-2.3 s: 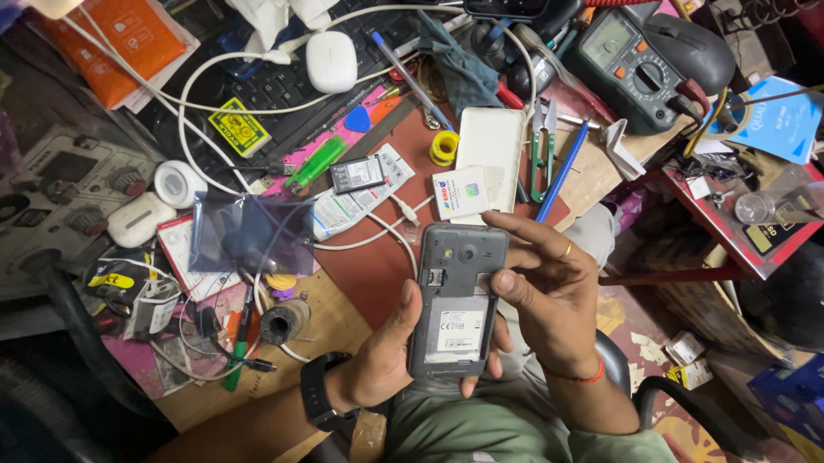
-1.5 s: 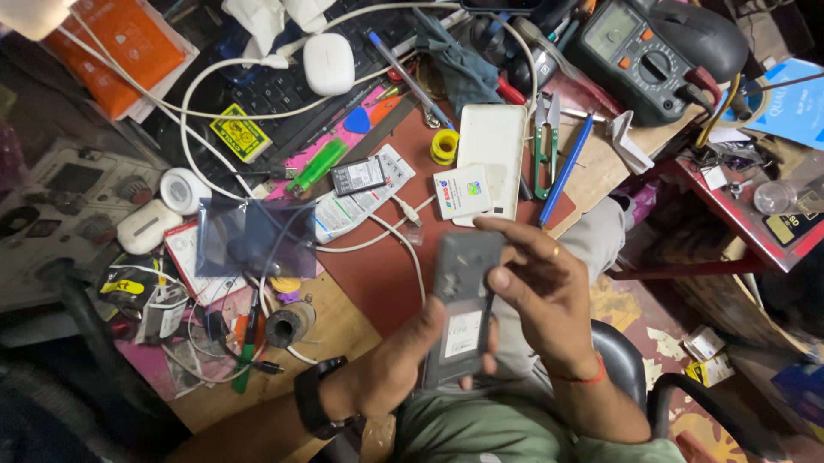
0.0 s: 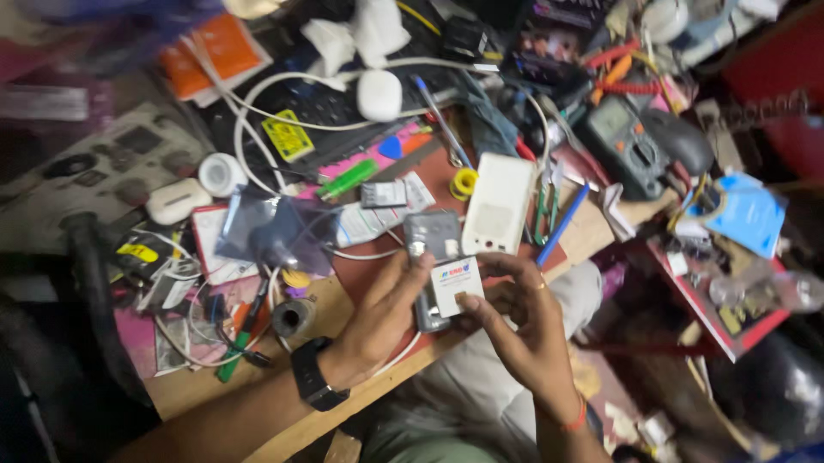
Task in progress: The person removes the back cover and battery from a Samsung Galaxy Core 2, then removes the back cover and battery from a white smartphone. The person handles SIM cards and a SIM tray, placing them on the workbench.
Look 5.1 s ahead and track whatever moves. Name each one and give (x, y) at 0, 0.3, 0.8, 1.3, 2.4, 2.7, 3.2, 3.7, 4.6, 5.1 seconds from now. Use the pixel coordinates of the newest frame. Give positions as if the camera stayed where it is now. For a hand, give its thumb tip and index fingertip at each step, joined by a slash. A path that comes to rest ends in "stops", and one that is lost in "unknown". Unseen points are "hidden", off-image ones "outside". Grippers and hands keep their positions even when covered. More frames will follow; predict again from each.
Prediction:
dark grey Samsung phone: (434, 268) (447, 256) (484, 237) stops
white ERD battery: (457, 286) (465, 278) (491, 236) (495, 243) stops
left hand: (422, 263)/(449, 253) (452, 270)/(453, 236) (311, 40)/(299, 31) outside outside outside outside outside outside outside
right hand: (466, 300)/(479, 261) (459, 288)/(489, 235) (478, 238)/(499, 179) (487, 246)/(511, 193) (556, 261)/(578, 218) (554, 270)/(575, 226) (549, 275)/(570, 230) (543, 278)/(561, 232) (542, 290)/(559, 244) (543, 293)/(561, 245)

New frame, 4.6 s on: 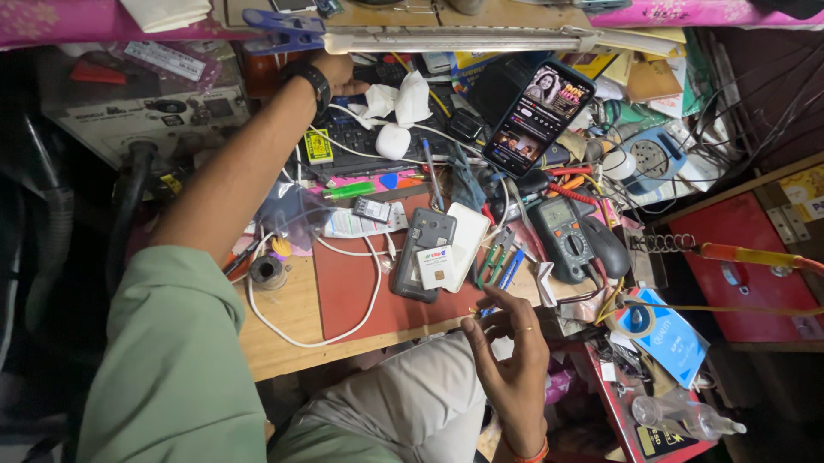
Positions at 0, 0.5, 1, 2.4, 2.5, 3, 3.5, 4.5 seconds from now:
white and gold smartphone: hidden hidden hidden (455, 268) (457, 280) (396, 288) (385, 277) (360, 266)
left hand: (351, 53)/(358, 35) (374, 24)/(375, 22) (375, 22)/(378, 14) (404, 289)/(419, 273) (414, 303)/(426, 274) (362, 247)/(437, 274) (352, 236)/(428, 259) (321, 220)/(377, 202)
right hand: (465, 321)/(486, 287) (466, 325)/(488, 290) (476, 329)/(500, 296) (455, 320)/(465, 290) (452, 319)/(461, 296) (425, 337)/(437, 313) (434, 340)/(448, 319) (459, 184)/(466, 163)

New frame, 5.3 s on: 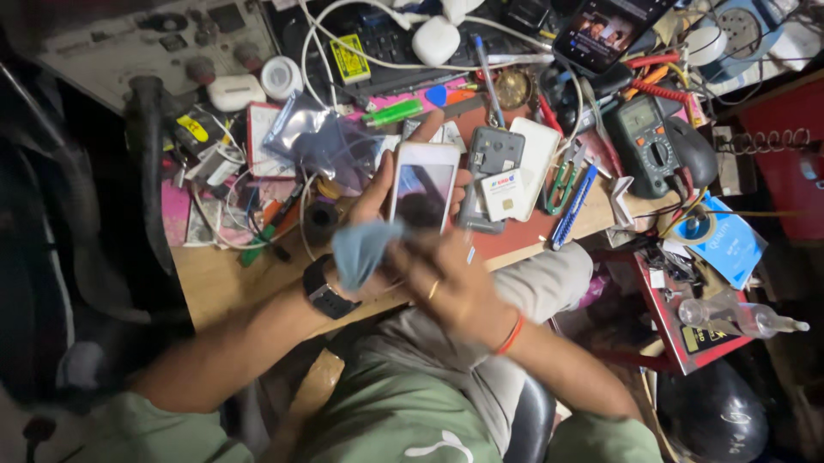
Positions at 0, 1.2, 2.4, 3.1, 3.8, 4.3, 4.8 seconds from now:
white and gold smartphone: (422, 199) (414, 206) (428, 220) (453, 214) (456, 237) (441, 236) (419, 201)
gold back cover with stickers and white inside: hidden hidden (436, 217) (460, 206) (470, 230) (458, 225) (539, 222)
blue-grey cleaning cloth: (364, 251) (394, 325) (598, 135) stops
left hand: (387, 152)/(439, 121) (375, 150)/(428, 121) (421, 198)/(431, 183) (405, 194)/(477, 192) (454, 261)/(480, 184) (443, 253)/(467, 200) (363, 165)/(457, 167)
right hand: (412, 262)/(400, 229) (457, 338)/(423, 303) (442, 268)/(464, 221) (479, 234)/(490, 195) (432, 263)/(481, 215) (425, 272)/(477, 229) (486, 251)/(559, 185)

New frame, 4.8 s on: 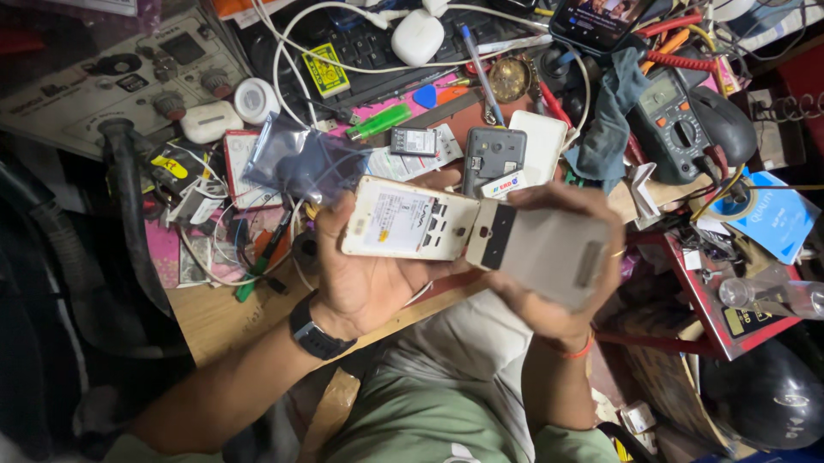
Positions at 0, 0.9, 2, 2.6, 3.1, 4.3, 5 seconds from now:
white and gold smartphone: (409, 221) (378, 228) (278, 188) (361, 201) (413, 231) (438, 270) (461, 269)
gold back cover with stickers and white inside: (538, 252) hidden (371, 250) stops
small black battery: (413, 141) (413, 141) (413, 141) (466, 195) (513, 243) (440, 288) (470, 290)
left hand: (341, 193)/(451, 176) (287, 228)/(426, 172) (143, 214)/(323, 105) (283, 216)/(390, 108) (395, 228)/(438, 153) (396, 249)/(448, 222) unknown
right hand: (488, 271)/(566, 191) (427, 257)/(438, 212) (506, 209)/(513, 191) (414, 149)/(414, 126) (516, 248)/(522, 235) (433, 334)/(438, 315) unknown

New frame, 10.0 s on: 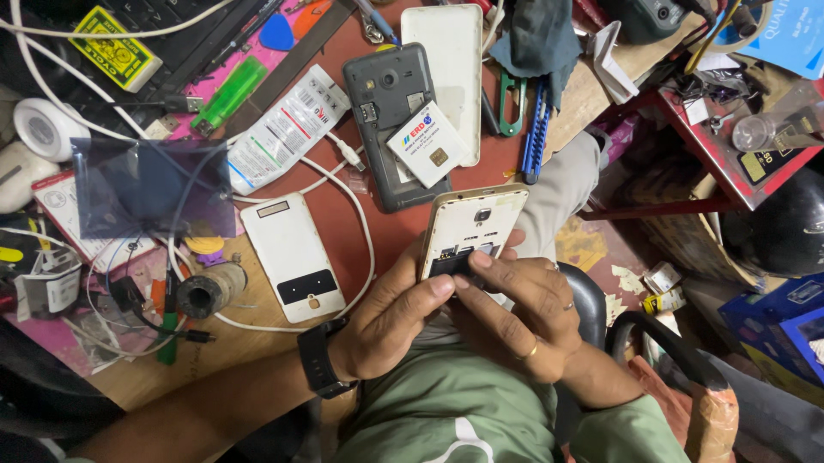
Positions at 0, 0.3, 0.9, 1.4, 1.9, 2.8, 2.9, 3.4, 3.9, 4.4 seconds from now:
white and gold smartphone: (470, 240) (467, 240) (465, 238) (464, 241) (453, 233) (454, 230) (454, 229) (452, 227) (458, 235) (462, 239)
small black battery: (451, 266) (449, 266) (444, 267) (442, 267) (435, 258) (436, 260) (435, 259) (438, 245) (450, 258) (454, 259)
left hand: (441, 284)/(477, 226) (438, 284)/(476, 225) (443, 280)/(478, 218) (444, 278)/(477, 220) (431, 264)/(469, 216) (429, 260)/(466, 206) (431, 261)/(468, 205) (435, 250)/(462, 203) (439, 308)/(462, 211) (440, 305)/(461, 219)
right hand: (453, 291)/(465, 280) (441, 285)/(463, 276) (437, 279)/(465, 273) (436, 277)/(460, 276) (437, 277)/(453, 265) (432, 267)/(457, 262) (431, 265)/(454, 261) (463, 273)/(463, 247) (462, 281)/(472, 242) (460, 284)/(476, 249)

